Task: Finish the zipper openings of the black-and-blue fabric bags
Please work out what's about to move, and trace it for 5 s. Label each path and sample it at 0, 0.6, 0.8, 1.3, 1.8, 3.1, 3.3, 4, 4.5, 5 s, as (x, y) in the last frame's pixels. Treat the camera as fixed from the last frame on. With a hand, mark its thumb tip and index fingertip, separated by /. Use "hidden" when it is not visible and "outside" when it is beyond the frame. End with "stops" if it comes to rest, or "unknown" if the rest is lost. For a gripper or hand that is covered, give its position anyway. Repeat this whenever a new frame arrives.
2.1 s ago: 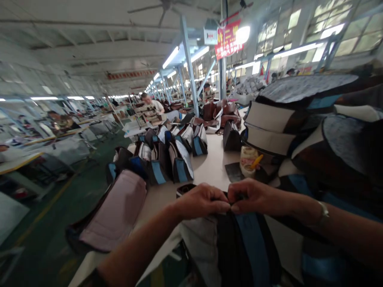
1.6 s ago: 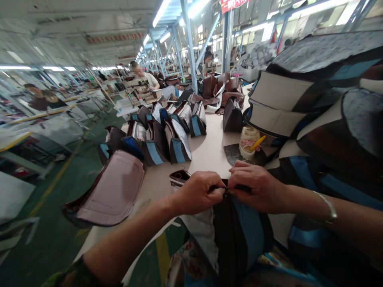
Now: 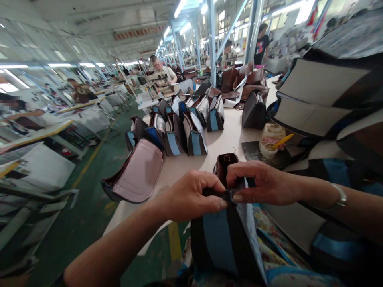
left hand: (226, 207)/(224, 205) (225, 200)/(222, 205) (223, 200)/(223, 203) (226, 201)/(221, 204) (221, 201)/(223, 204) (224, 196)/(223, 202) (220, 195)/(223, 202) (229, 196)/(224, 202) (216, 199)/(217, 206) (223, 197)/(226, 194)
right hand: (236, 203)/(233, 193) (233, 200)/(233, 195) (232, 204)/(232, 195) (232, 203)/(231, 194) (234, 201)/(234, 195) (234, 196)/(236, 193) (232, 195)/(236, 193) stops

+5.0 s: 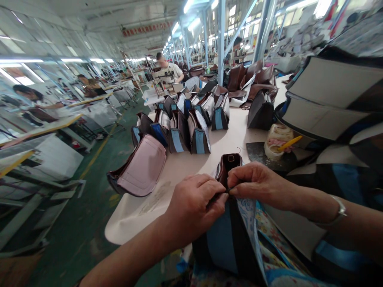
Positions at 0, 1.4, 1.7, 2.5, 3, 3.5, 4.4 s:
black-and-blue bag with pale patterned lining: (229, 227) (228, 226) (228, 227) (228, 221) (231, 223) (233, 221) (267, 182)
left hand: (225, 196)/(227, 193) (212, 188)/(214, 193) (228, 200)/(224, 190) (231, 185)/(224, 201) (232, 195)/(229, 205) (230, 191)/(231, 198) (270, 175)/(253, 181)
right hand: (233, 194)/(234, 198) (230, 197)/(231, 199) (233, 196)/(232, 196) (241, 191)/(235, 196) (245, 178)/(238, 185) (243, 193)/(252, 201) (264, 214)/(272, 210)

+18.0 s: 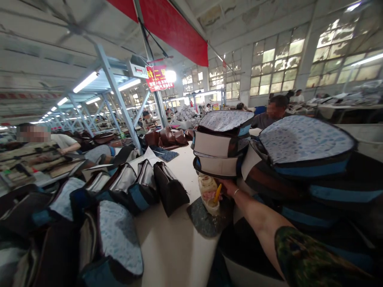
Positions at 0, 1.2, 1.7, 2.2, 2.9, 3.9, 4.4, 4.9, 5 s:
plain dark brown-black bag: (171, 190) (171, 190) (171, 190) (173, 196) outside outside outside outside outside

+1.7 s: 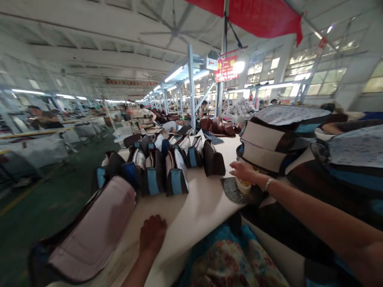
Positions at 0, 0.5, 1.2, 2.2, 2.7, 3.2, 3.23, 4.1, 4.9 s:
plain dark brown-black bag: (213, 160) (213, 163) (218, 225) outside outside stops
left hand: (164, 221)/(160, 223) (162, 223)/(160, 223) (201, 216)/(197, 200) (271, 265)/(252, 255) (267, 266)/(257, 260) (259, 261)/(255, 259) (259, 261)/(255, 259) (251, 254)/(246, 266) (260, 259)/(246, 274)
right hand: (230, 167)/(231, 166) (213, 159)/(215, 157) (231, 201)/(232, 196) (277, 262)/(264, 242) (267, 263)/(265, 257) (260, 255)/(259, 255) (260, 255)/(259, 255) (256, 253)/(256, 256) (266, 267)/(261, 271)

